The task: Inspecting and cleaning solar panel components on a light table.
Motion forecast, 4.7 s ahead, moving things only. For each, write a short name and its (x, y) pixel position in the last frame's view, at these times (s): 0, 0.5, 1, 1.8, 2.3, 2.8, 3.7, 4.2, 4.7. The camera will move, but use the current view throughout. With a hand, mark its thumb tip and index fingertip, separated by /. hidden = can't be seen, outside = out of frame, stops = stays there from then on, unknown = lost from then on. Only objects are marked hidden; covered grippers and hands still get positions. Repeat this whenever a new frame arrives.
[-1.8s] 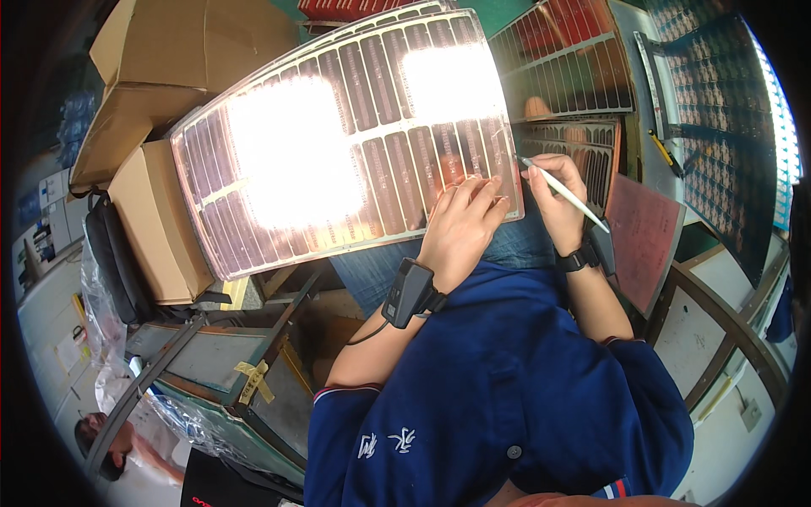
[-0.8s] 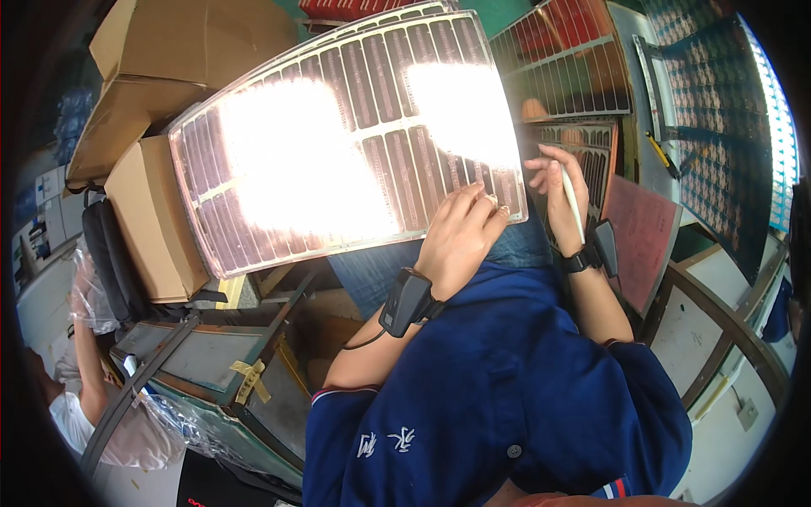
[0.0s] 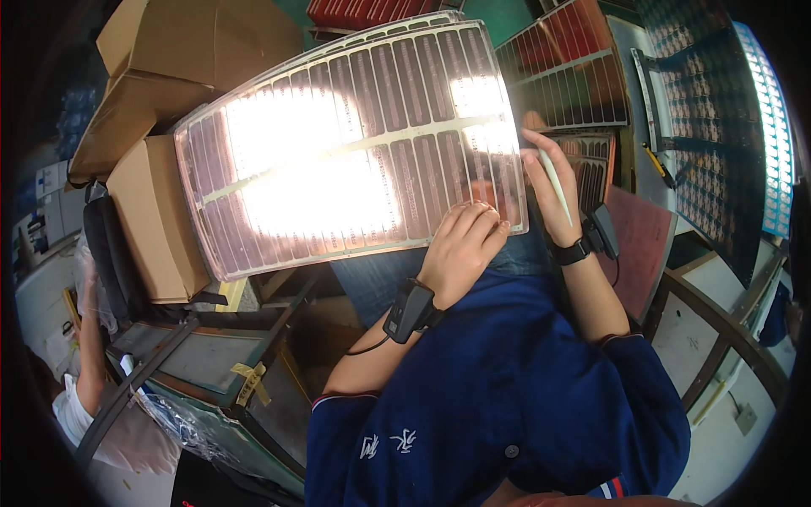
copper circuit panel: (355, 144) (357, 143) (344, 139) (408, 105) (407, 105) (411, 114) (455, 149) (474, 147) (477, 148)
white pen-shaped craft knife: (556, 186) (549, 165) (560, 152) (657, 149) (666, 149) (666, 145) (680, 152) (691, 160) (697, 167)
left hand: (493, 241)/(505, 224) (494, 272)/(501, 256) (376, 266)/(390, 249) (264, 264)/(242, 243) (273, 265)/(246, 241) (269, 265)/(237, 240) (268, 260)/(287, 245) (296, 245)/(318, 240) (298, 246)/(318, 240)
right hand: (528, 156)/(526, 135) (517, 140)/(512, 119) (522, 120)/(508, 95) (631, 113)/(620, 92) (643, 116)/(633, 95) (640, 113)/(629, 92) (654, 124)/(649, 106) (670, 132)/(667, 114) (679, 137)/(674, 116)

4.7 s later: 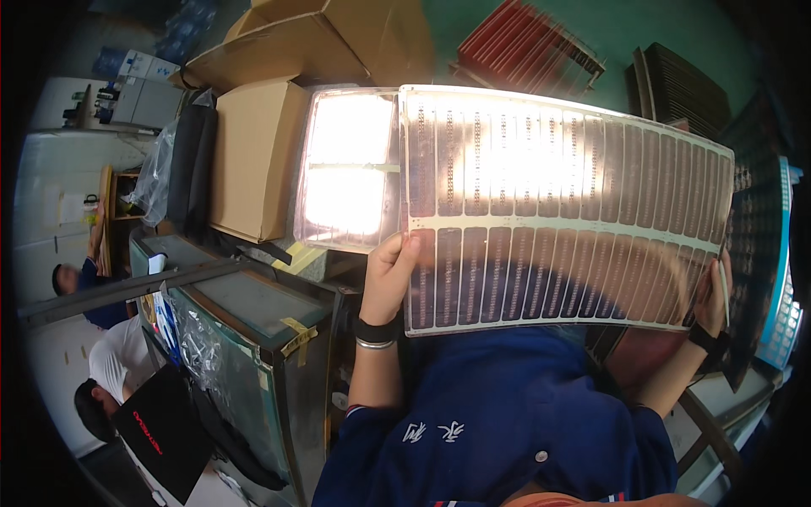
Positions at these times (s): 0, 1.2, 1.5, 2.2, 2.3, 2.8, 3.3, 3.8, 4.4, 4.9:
copper circuit panel: (577, 224) (579, 217) (598, 218) (573, 211) (564, 211) (564, 207) (566, 192) (562, 189) (568, 184) (571, 185)
left hand: (414, 241)/(430, 244) (376, 220)/(386, 238) (371, 216)/(378, 240) (382, 218)/(390, 223) (374, 227)/(384, 227) (382, 219)/(391, 219) (381, 215)/(361, 191) (404, 216)/(390, 181) (404, 192)/(383, 154) (378, 201)/(372, 173)
right hand: (717, 263)/(718, 246) (708, 264)/(708, 239) (706, 266)/(706, 241) (711, 259)/(708, 240) (709, 252)/(705, 233) (718, 251)/(714, 230) (739, 192)/(732, 174) (700, 197)/(686, 182) (699, 211)/(682, 194) (716, 217)/(699, 198)

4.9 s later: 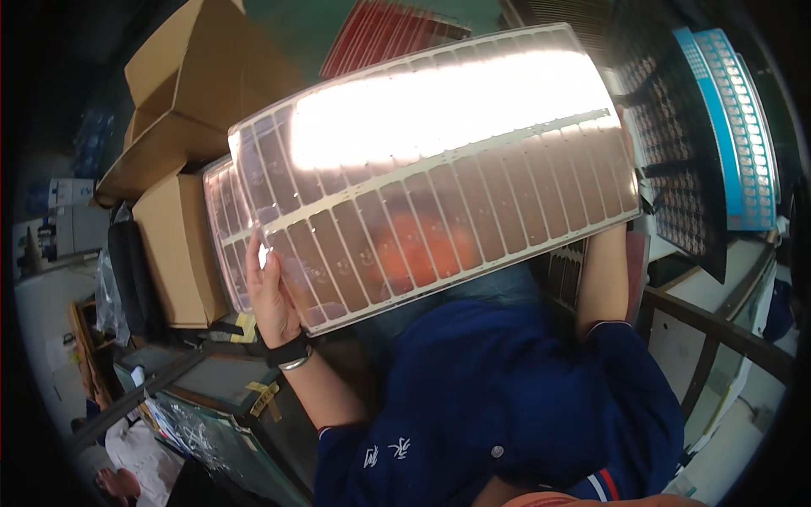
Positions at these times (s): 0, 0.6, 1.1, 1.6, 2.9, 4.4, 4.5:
copper circuit panel: (437, 161) (442, 148) (423, 164) (423, 167) (413, 169) (530, 108) (530, 109)
white pen-shaped craft knife: hidden (633, 147) (629, 163) (635, 169) (630, 173) (572, 128) (571, 133)
left hand: (271, 255)/(260, 232) (256, 256)/(239, 238) (260, 264)/(248, 239) (270, 260)/(258, 237) (252, 261)/(237, 241) (272, 261)/(263, 246) (269, 260)/(260, 247)
right hand: (625, 118)/(597, 107) (605, 127)/(591, 119) (612, 142)/(598, 129) (613, 148)/(604, 135) (608, 153)/(598, 141) (574, 106)/(577, 93) (575, 108)/(576, 93)

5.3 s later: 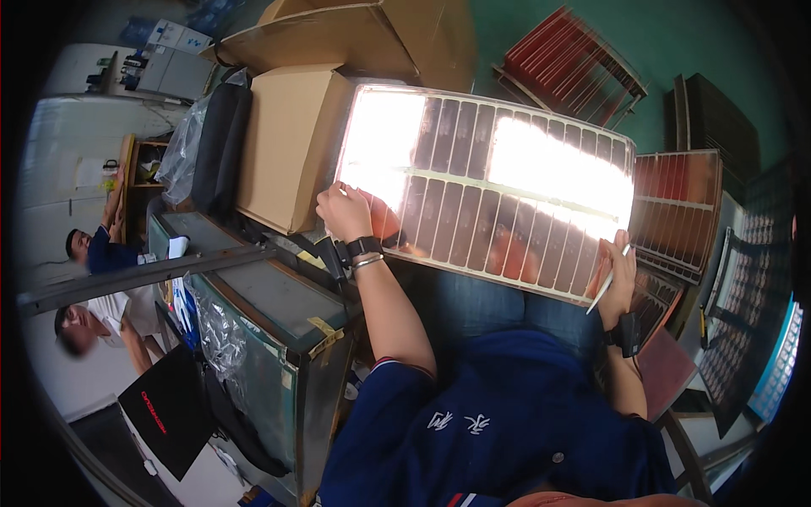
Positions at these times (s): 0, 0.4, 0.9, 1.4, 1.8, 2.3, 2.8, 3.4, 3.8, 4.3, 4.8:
copper circuit panel: (492, 186) (475, 193) (591, 217) (619, 237) (619, 243) (621, 255) (616, 256) (642, 248) (664, 247) (685, 250) (693, 262)
white pen-shaped craft knife: (607, 280) (620, 278) hidden hidden hidden (736, 306) (733, 294) (721, 296) (709, 297) (707, 301) (714, 305)
left hand: (346, 188)/(339, 186) (321, 179)/(320, 186) (397, 187)/(398, 181) (443, 211)/(452, 191) (447, 214)/(455, 194) (454, 225)/(450, 222) (449, 223)/(447, 220) (422, 217)/(419, 194) (378, 207)/(378, 186) (373, 203)/(371, 183) (372, 209)/(370, 196)
right hand: (614, 260)/(608, 243) (622, 253)/(625, 234) (709, 255)/(711, 240) (733, 272)/(737, 258) (737, 277)/(741, 262) (740, 284)/(742, 269) (737, 282)/(740, 267) (728, 271)/(730, 254) (703, 273)/(709, 246) (705, 273)/(709, 249) (717, 268)/(714, 252)

